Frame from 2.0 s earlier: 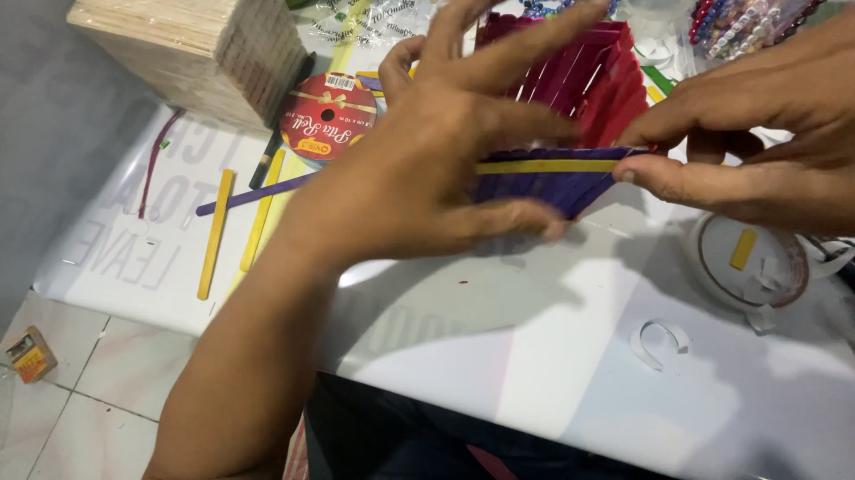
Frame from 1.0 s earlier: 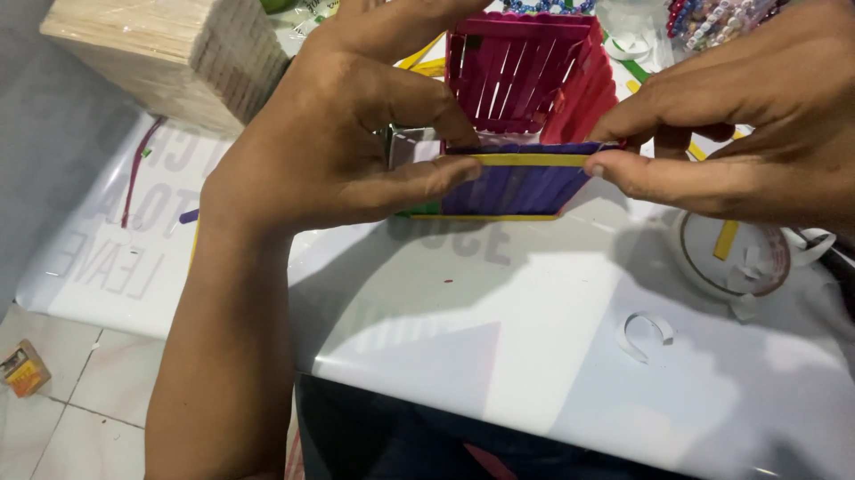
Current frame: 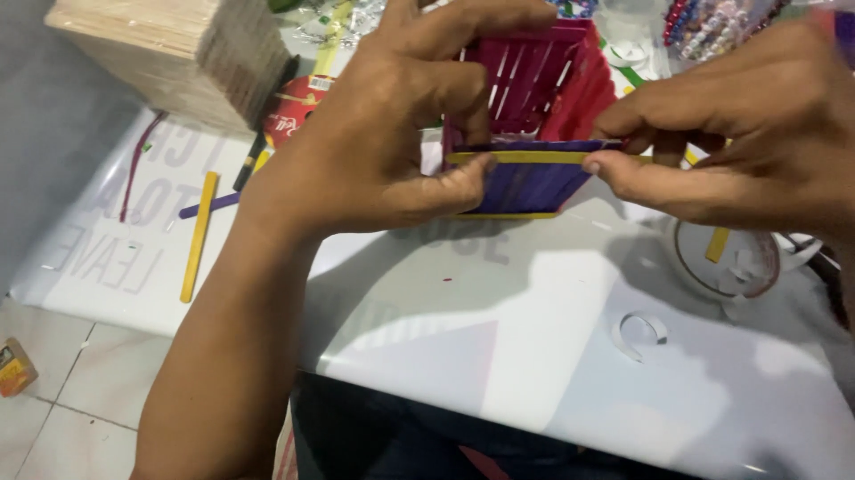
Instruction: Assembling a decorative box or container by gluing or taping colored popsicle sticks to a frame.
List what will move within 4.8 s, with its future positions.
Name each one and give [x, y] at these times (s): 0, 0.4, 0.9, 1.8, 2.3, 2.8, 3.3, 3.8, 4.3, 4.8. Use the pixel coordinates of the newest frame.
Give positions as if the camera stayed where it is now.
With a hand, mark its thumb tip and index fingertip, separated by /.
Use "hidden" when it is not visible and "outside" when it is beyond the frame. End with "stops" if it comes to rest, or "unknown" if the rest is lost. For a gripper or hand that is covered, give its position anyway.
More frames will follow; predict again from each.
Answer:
yellow popsicle stick: [548, 157] [550, 151] [551, 146] [546, 141] [551, 141] [555, 144] [564, 142] [570, 140] [563, 140] [564, 132]
left hand: [488, 175]/[452, 160] [493, 160]/[457, 146] [496, 153]/[456, 141] [458, 151]/[492, 108] [473, 146]/[473, 139] [476, 144]/[471, 132] [572, 148]/[542, 137] [567, 145]/[559, 133] [576, 147]/[563, 129] [569, 144]/[561, 125]
right hand: [584, 158]/[604, 141] [584, 143]/[596, 133] [579, 138]/[591, 132] [588, 148]/[591, 134] [589, 145]/[592, 126] [592, 134]/[600, 132] [583, 141]/[599, 130] [657, 155]/[648, 113] [601, 142]/[628, 153] [587, 130]/[627, 144]

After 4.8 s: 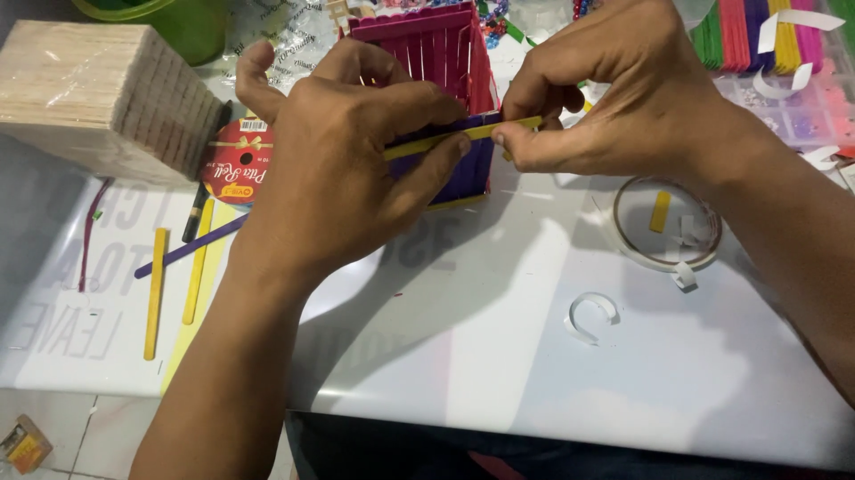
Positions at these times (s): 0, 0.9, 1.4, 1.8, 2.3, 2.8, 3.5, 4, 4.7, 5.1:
yellow popsicle stick: [462, 136] [472, 135] [478, 140] [473, 149] [475, 144] [476, 140] stops
black-handled scissors: [729, 204] [729, 204] [729, 204] [762, 213] [806, 214] outside [603, 281] [597, 284] [597, 280] [596, 276]
left hand: [466, 147]/[456, 130] [473, 136]/[470, 151] [478, 147]/[474, 151] [477, 153]/[474, 162] [488, 145]/[474, 155] [481, 139]/[469, 159] [494, 139]/[485, 147] [494, 138]/[477, 159] [490, 139]/[480, 155] [494, 138]/[486, 152]
right hand: [488, 129]/[524, 136] [511, 126]/[519, 138] [740, 74]/[739, 77] [797, 261]/[806, 229] [853, 257]/[836, 237] outside [615, 360]/[584, 333] [612, 370]/[575, 340] [618, 357]/[578, 335] [618, 357]/[580, 332]

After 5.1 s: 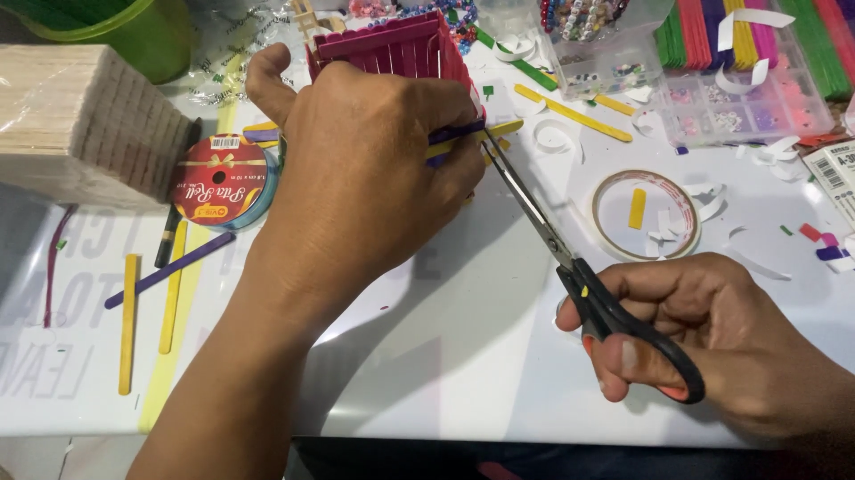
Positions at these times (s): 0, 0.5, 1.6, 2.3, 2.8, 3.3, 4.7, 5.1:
yellow popsicle stick: [454, 144] [453, 144] [454, 144] [455, 142] [455, 144] [449, 139] [499, 155] [426, 106]
black-handled scissors: [574, 271] [572, 275] [566, 277] [565, 277] [564, 279] [838, 74] [698, 36] [540, 190]
left hand: [465, 140]/[458, 154] [462, 138]/[448, 161] [458, 142]/[449, 158] [460, 138]/[440, 162] [459, 137]/[445, 163] [449, 140]/[452, 146] [491, 189]/[510, 198] [428, 140]/[446, 155]
right hand: [601, 350]/[563, 327] [585, 353]/[558, 331] [586, 355]/[559, 335] [582, 357]/[556, 333] [577, 361]/[560, 334] [701, 169]/[745, 81] [603, 205]/[610, 115] [633, 360]/[501, 230]

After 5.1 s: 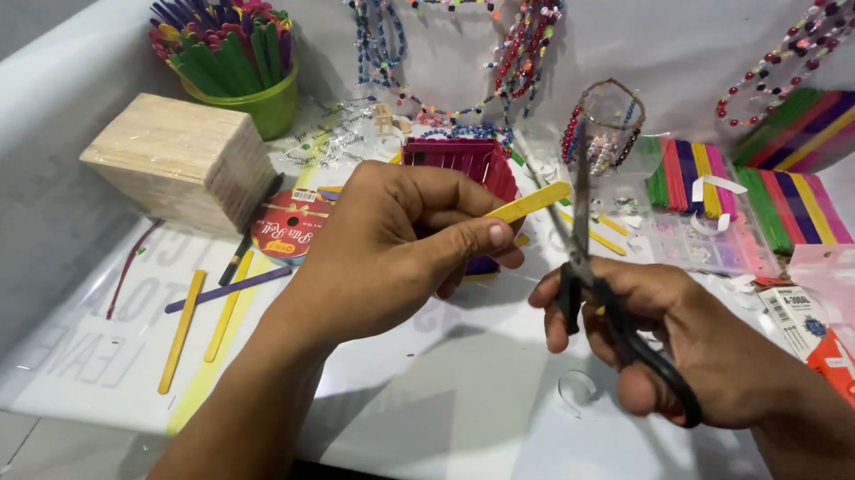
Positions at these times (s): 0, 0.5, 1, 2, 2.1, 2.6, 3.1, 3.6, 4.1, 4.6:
yellow popsicle stick: [510, 211] [516, 226] [519, 231] [524, 231] [517, 234] [486, 194] [493, 219] [521, 319] [514, 285] [473, 247]
black-handled scissors: [583, 273] [558, 283] [554, 283] [557, 281] [561, 288] [632, 303] [518, 346] [508, 337] stops
left hand: [510, 231]/[515, 242] [515, 243]/[512, 258] [522, 249]/[516, 274] [521, 246]/[520, 271] [521, 246]/[519, 270] [484, 212]/[517, 172] [488, 228]/[501, 218] [502, 315]/[505, 303] [506, 289]/[498, 264] [403, 266]/[431, 198]
right hand: [635, 389]/[534, 303] [570, 398]/[522, 314] [545, 396]/[528, 310] [527, 384]/[555, 333] [523, 356]/[557, 335] [634, 389]/[616, 329] [575, 402]/[576, 347] [547, 318]/[550, 293] [530, 281]/[547, 288] [522, 236]/[532, 232]

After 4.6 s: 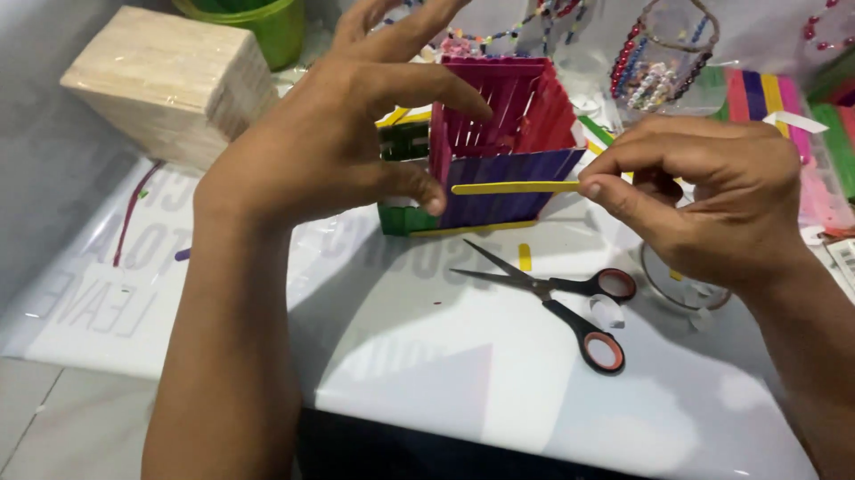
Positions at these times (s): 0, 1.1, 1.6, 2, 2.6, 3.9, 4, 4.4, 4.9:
yellow popsicle stick: [518, 188] [529, 165] [520, 167] [517, 164] [515, 161] [497, 161] [499, 161] [504, 160] [516, 159]
left hand: [438, 210]/[475, 127] [465, 174]/[470, 164] [469, 171]/[459, 169] [468, 165]/[456, 161] [464, 159]/[447, 157] unknown
right hand: [579, 174]/[591, 170] [578, 153]/[596, 121] [560, 155]/[569, 145] [557, 151]/[571, 142] [553, 143]/[566, 139] [561, 149]/[555, 158] [560, 152]/[550, 156] [562, 155]/[556, 156] [598, 166]/[612, 149]

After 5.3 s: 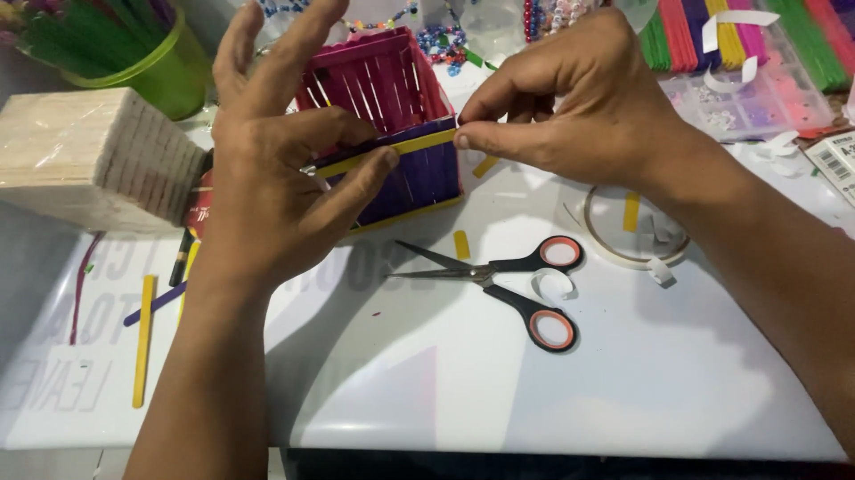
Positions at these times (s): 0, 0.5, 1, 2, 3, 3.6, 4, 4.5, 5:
left hand: [394, 147]/[386, 148] [396, 147]/[385, 143] [394, 148]/[381, 149] [397, 147]/[381, 151] [290, 168]/[239, 63] [338, 169]/[328, 146] [326, 180]/[329, 141] [357, 160]/[337, 147] [371, 150]/[329, 153]
right hand: [449, 129]/[467, 125] [450, 128]/[473, 135] [443, 131]/[462, 131] [444, 125]/[469, 121] [436, 113]/[442, 114] [432, 107]/[435, 104] stops

